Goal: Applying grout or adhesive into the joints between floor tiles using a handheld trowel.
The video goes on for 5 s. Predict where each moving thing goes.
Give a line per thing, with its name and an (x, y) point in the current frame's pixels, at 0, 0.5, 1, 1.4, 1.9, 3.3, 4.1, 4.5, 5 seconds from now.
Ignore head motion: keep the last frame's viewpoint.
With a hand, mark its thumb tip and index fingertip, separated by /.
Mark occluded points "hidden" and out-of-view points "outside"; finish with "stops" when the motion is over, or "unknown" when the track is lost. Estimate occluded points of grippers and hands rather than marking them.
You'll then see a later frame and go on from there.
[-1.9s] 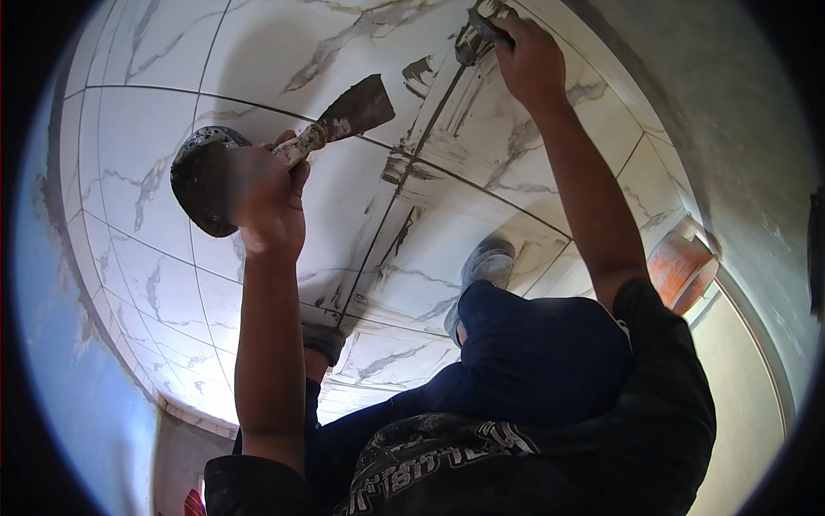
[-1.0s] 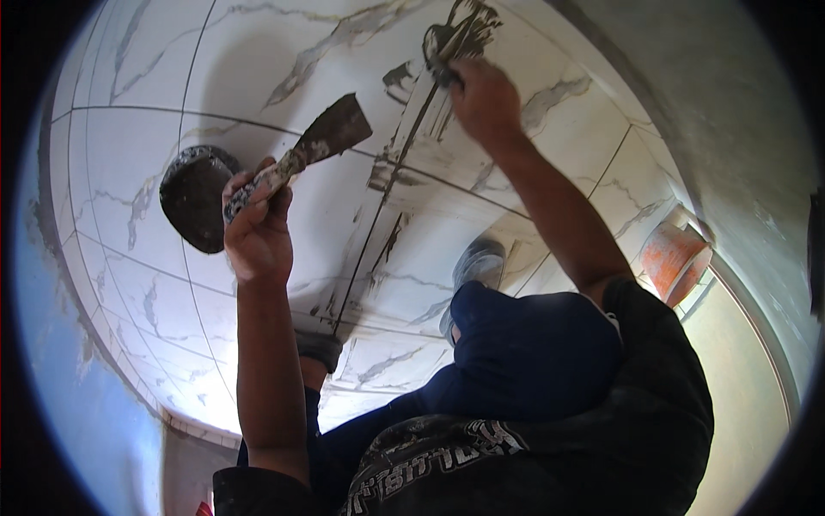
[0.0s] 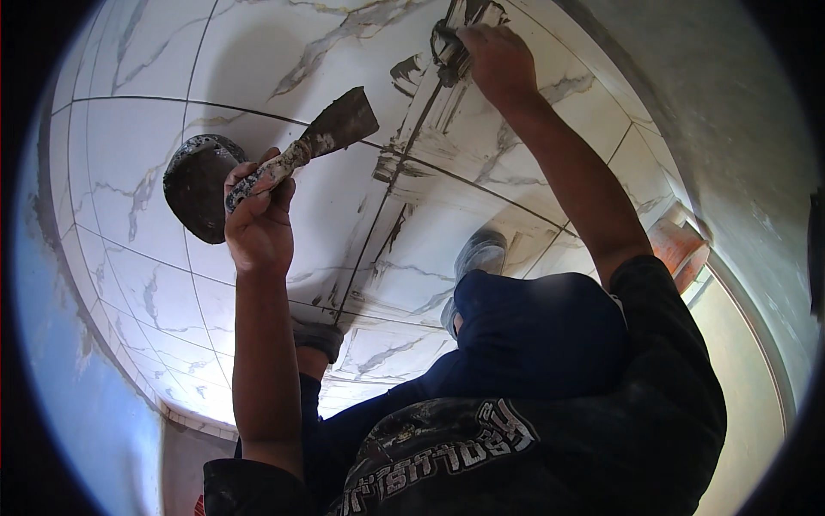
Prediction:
metal putty knife with crusted handle: (305, 147) (290, 161) (258, 179) (251, 161) (364, 110) (588, 203) (596, 184) (611, 175) (607, 162)
small dark rubber grout spreader: (451, 37) (431, 85) (402, 198) (436, 239) (578, 228) (583, 182) (578, 195) (583, 206) (601, 174)
left hand: (261, 200)/(250, 164) (248, 212)/(236, 177) (222, 237)/(206, 200) (210, 223)/(199, 187) (282, 162)/(285, 109) (576, 205)/(586, 191) (585, 179)/(596, 166) (604, 167)/(613, 155) (593, 157)/(601, 131)
right hand: (475, 45)/(466, 38) (453, 98)/(446, 90) (423, 193)/(412, 185) (453, 246)/(429, 231) (582, 240)/(580, 222) (586, 192)/(588, 183) (581, 204)/(579, 191) (585, 218)/(587, 206) (598, 185)/(605, 175)

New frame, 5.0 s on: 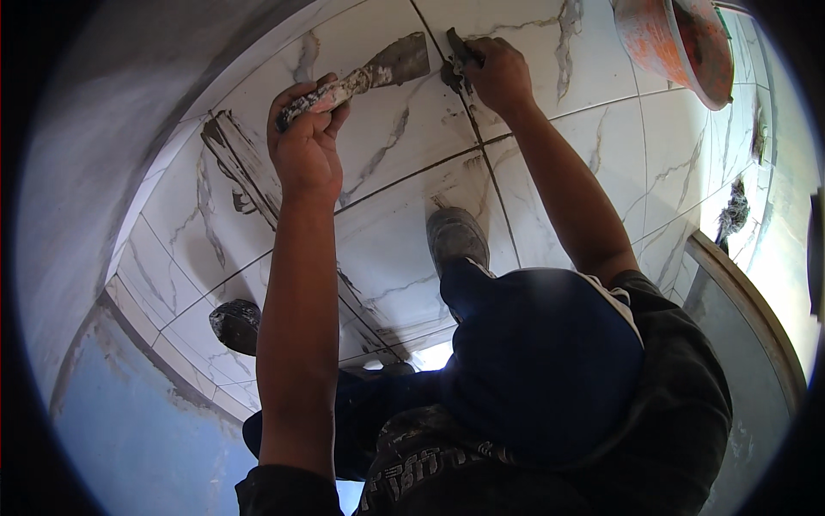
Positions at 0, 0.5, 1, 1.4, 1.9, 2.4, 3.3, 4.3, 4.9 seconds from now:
metal putty knife with crusted handle: (361, 80) (315, 146) (271, 227) (256, 251) (270, 247) (267, 248) (276, 249) stops
small dark rubber grout spreader: (462, 50) (490, 54) (460, 78) (460, 52) (459, 47) (451, 63) (487, 32) (457, 91) (437, 2)
left hand: (323, 114)/(310, 85) (281, 195)/(265, 163) (254, 272)/(236, 246) (244, 296)/(227, 272) (253, 291)/(237, 265) stops
right hand: (470, 64)/(470, 45) (496, 67)/(498, 52) (472, 90)/(471, 74) (474, 68)/(473, 49) (467, 56)/(470, 45) (464, 81)/(459, 62) (494, 45)/(496, 31) (475, 98)/(472, 80) (454, 10)/outside

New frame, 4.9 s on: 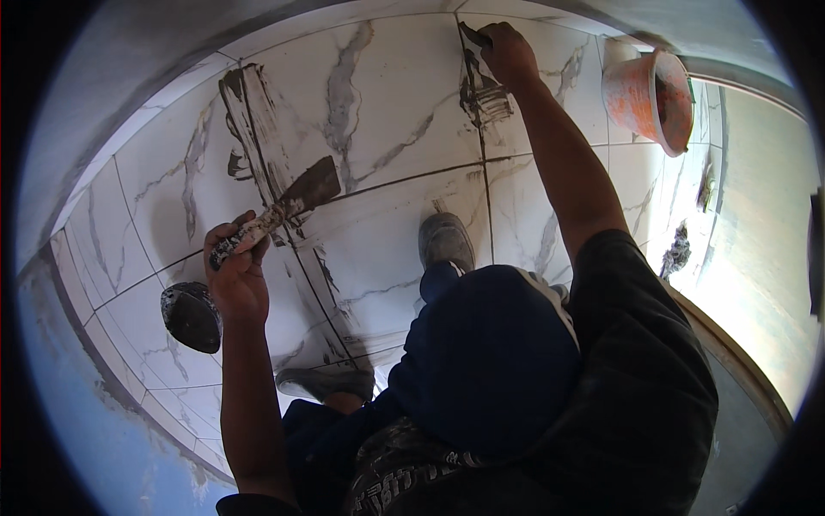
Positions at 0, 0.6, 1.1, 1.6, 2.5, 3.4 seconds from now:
small dark rubber grout spreader: (474, 36) (461, 51) (471, 128) (450, 19) (465, 20) (469, 59)
right hand: (486, 46)/(483, 35) (477, 57)/(470, 49) (493, 134)/(482, 125) (468, 28)/(465, 21) (479, 32)/(471, 23) (483, 50)/(474, 44)

